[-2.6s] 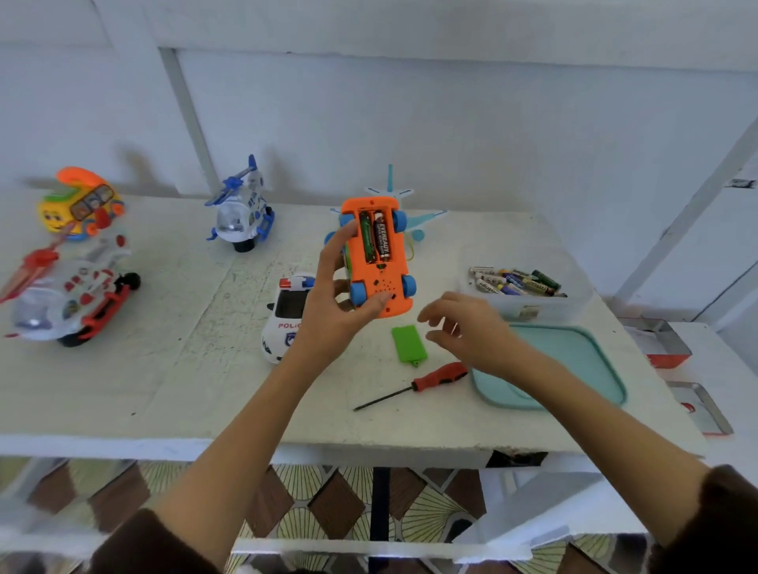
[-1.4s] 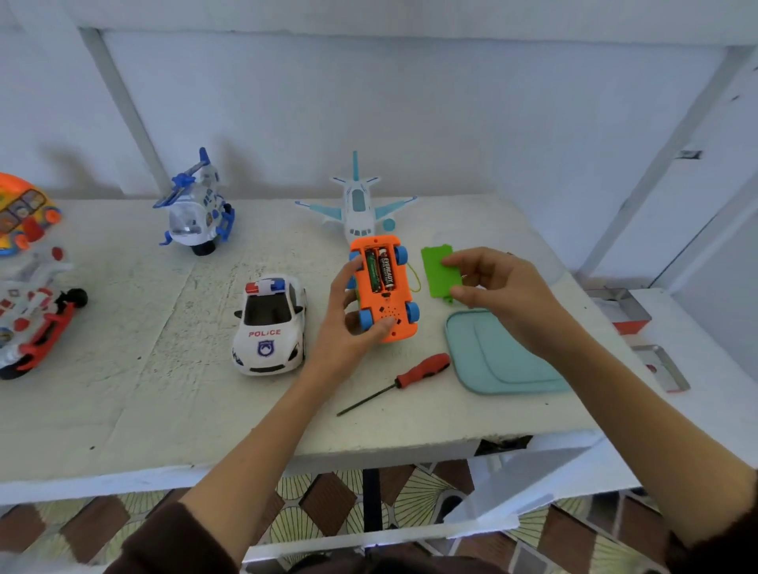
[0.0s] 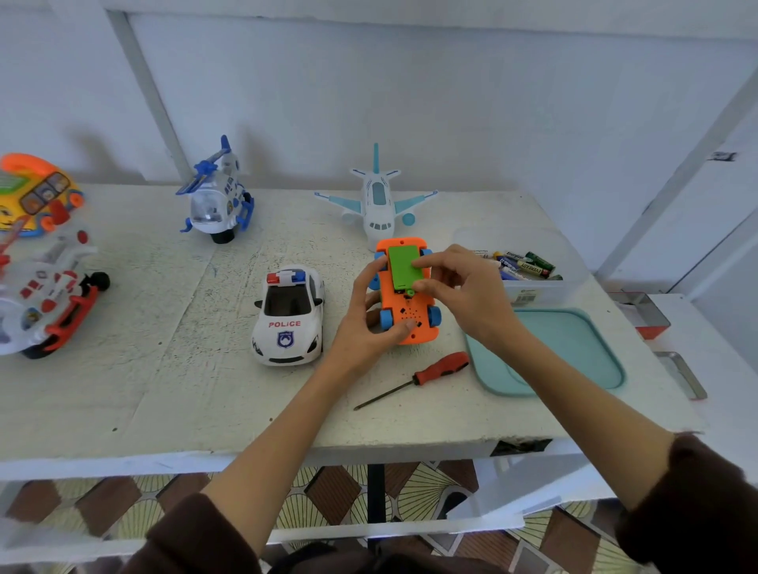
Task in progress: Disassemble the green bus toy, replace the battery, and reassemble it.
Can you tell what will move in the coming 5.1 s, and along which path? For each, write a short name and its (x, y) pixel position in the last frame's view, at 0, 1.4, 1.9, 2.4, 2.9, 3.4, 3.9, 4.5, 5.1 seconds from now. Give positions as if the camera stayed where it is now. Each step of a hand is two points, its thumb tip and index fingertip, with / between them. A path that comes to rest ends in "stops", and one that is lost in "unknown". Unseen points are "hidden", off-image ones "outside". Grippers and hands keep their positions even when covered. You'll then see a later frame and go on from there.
green and orange toy bus: (405, 291) (404, 289) (402, 288) (401, 287) (389, 285) stops
red-handled screwdriver: (415, 380) (415, 380) (415, 380) (444, 356) (481, 318) (474, 318) stops
right hand: (414, 279)/(414, 259) (408, 296)/(413, 278) (436, 354)/(433, 340) (462, 364)/(471, 352) (486, 326)/(499, 322) (478, 320)/(495, 320) stops

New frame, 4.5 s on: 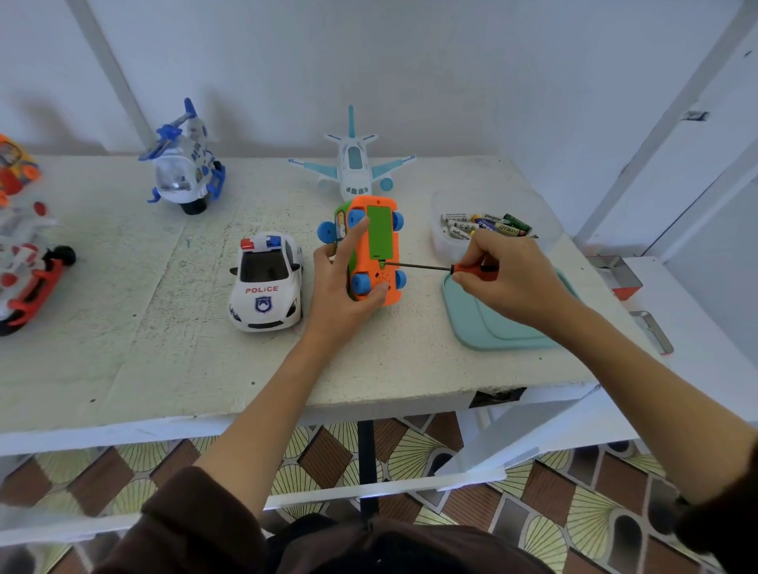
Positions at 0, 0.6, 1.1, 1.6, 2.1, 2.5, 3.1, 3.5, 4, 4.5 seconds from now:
green battery cover: (380, 232) (379, 232) (380, 232) (386, 235) (395, 241) stops
left hand: (383, 279)/(362, 223) (383, 280)/(360, 221) (382, 279)/(359, 221) (387, 282)/(368, 222) (390, 290)/(379, 228) stops
right hand: (457, 272)/(469, 272) (457, 274)/(470, 274) (457, 271)/(472, 270) (467, 270)/(469, 263) (459, 258)/(460, 250) (442, 281)/(465, 264) (436, 265)/(463, 259) (438, 253)/(460, 260) (437, 247)/(468, 257) (429, 260)/(460, 258)

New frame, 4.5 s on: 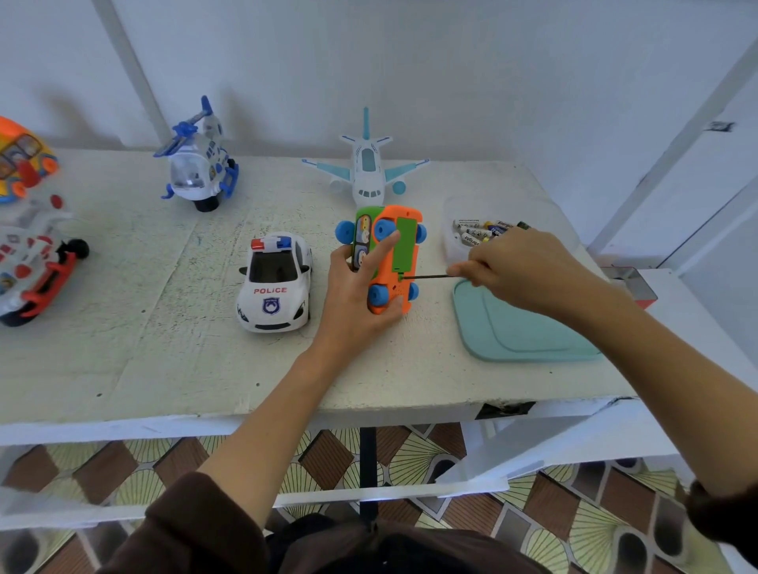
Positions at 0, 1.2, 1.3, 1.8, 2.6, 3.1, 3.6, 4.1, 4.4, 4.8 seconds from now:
green and orange toy bus: (388, 258) (386, 257) (387, 257) (384, 257) (383, 257) (382, 257) (380, 257) (376, 254) stops
green battery cover: (405, 244) (403, 244) (404, 244) (401, 243) (399, 242) (398, 243) (396, 242) (389, 239) (384, 237) (382, 234)
red-handled screwdriver: (459, 276) (458, 270) (456, 272) (456, 273) (458, 278) (457, 278) (456, 279) (451, 332) (419, 340) (410, 333)
left hand: (398, 294)/(389, 232) (396, 294)/(388, 233) (397, 295)/(389, 233) (398, 294)/(386, 232) (397, 294)/(385, 231) (397, 294)/(384, 232) (395, 292)/(379, 230) (388, 288)/(373, 231) (384, 285)/(366, 229) (383, 283)/(363, 224)
right hand: (441, 268)/(473, 267) (441, 272)/(467, 257) (439, 257)/(471, 255) (442, 261)/(474, 265) (440, 289)/(469, 280) (439, 283)/(463, 276) (442, 265)/(461, 281) (459, 332)/(449, 317) (431, 337)/(423, 333) (419, 331)/(411, 326)

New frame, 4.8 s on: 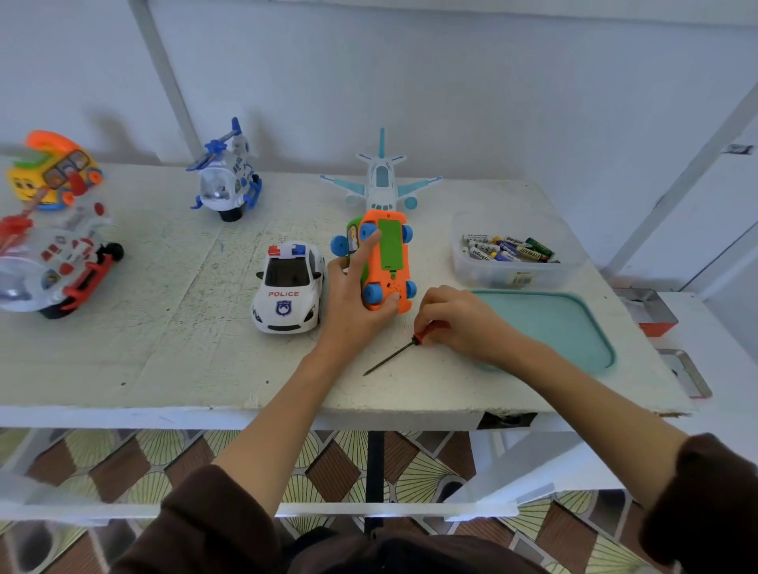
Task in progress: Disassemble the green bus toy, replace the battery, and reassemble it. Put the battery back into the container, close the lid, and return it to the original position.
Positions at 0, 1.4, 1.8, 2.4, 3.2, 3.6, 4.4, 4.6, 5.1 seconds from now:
green and orange toy bus: (381, 260) outside outside outside outside outside hidden hidden hidden
red-handled screwdriver: (415, 341) hidden hidden hidden hidden hidden (414, 344) (415, 317) (510, 248)
left hand: (390, 292)/(373, 235) outside outside outside outside outside (336, 267)/(338, 237) (359, 233)/(366, 211) (429, 248)/(441, 232)
right hand: (424, 339)/(417, 335) outside outside outside outside outside (445, 336)/(409, 338) (436, 313)/(417, 312) (527, 252)/(512, 245)

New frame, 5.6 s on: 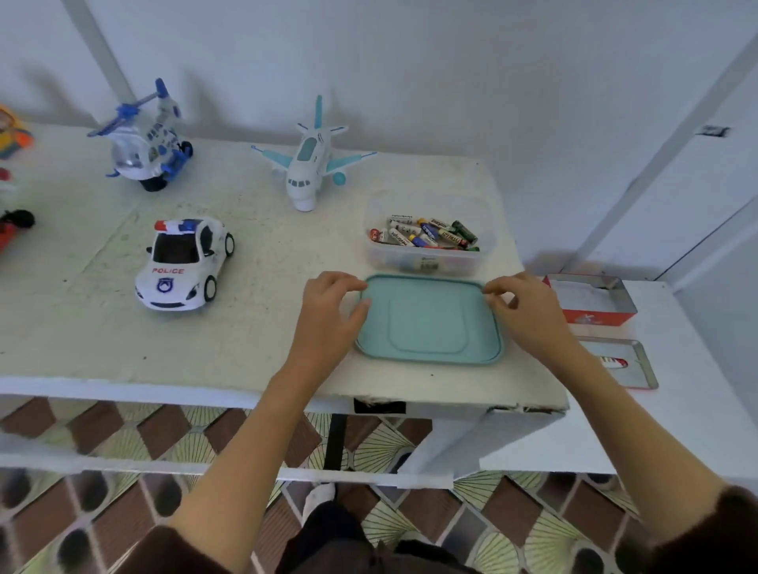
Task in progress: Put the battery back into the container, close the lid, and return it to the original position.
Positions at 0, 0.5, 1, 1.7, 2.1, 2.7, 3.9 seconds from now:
teal plastic lid: (429, 318) (428, 308) (463, 258) (439, 204) (434, 214) (431, 215) (426, 219)
left hand: (364, 301)/(365, 289) (365, 307)/(351, 260) (381, 263)/(365, 236) (377, 231)/(366, 205) (371, 230)/(363, 209) (365, 233)/(363, 220) (382, 201)/(382, 187)
right hand: (489, 293)/(482, 291) (505, 285)/(496, 258) (554, 247)/(549, 250) (492, 228)/(505, 215) (489, 238)/(499, 228) (493, 234)/(490, 232) (463, 210)/(473, 192)

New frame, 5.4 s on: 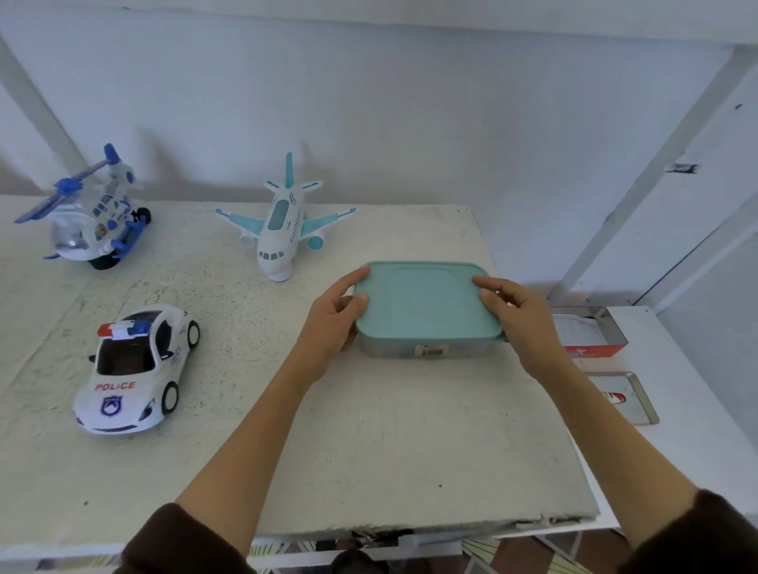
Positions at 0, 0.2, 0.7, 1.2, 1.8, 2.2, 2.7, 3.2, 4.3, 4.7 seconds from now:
teal plastic lid: (425, 301) (458, 315) (690, 351) (755, 368) (634, 317) (596, 315) (583, 322) stops
clear plastic container of batteries: (426, 338) (456, 356) (675, 396) (744, 412) hidden hidden hidden hidden hidden hidden
left hand: (361, 292)/(367, 268) (392, 305)/(398, 278) (621, 345)/(624, 303) (692, 373)/(688, 336) (592, 333)/(587, 305) (570, 331)/(557, 305) (568, 338)/(549, 309) (562, 340)/(544, 312) (565, 349)/(551, 330) (588, 401)/(561, 376)
right hand: (484, 289)/(475, 278) (516, 305)/(507, 291) (754, 345)/(745, 332) outside (664, 313)/(657, 302) (623, 316)/(616, 302) (606, 325)/(599, 312) (604, 331)/(600, 308) (606, 334)/(597, 317) (641, 396)/(631, 378)

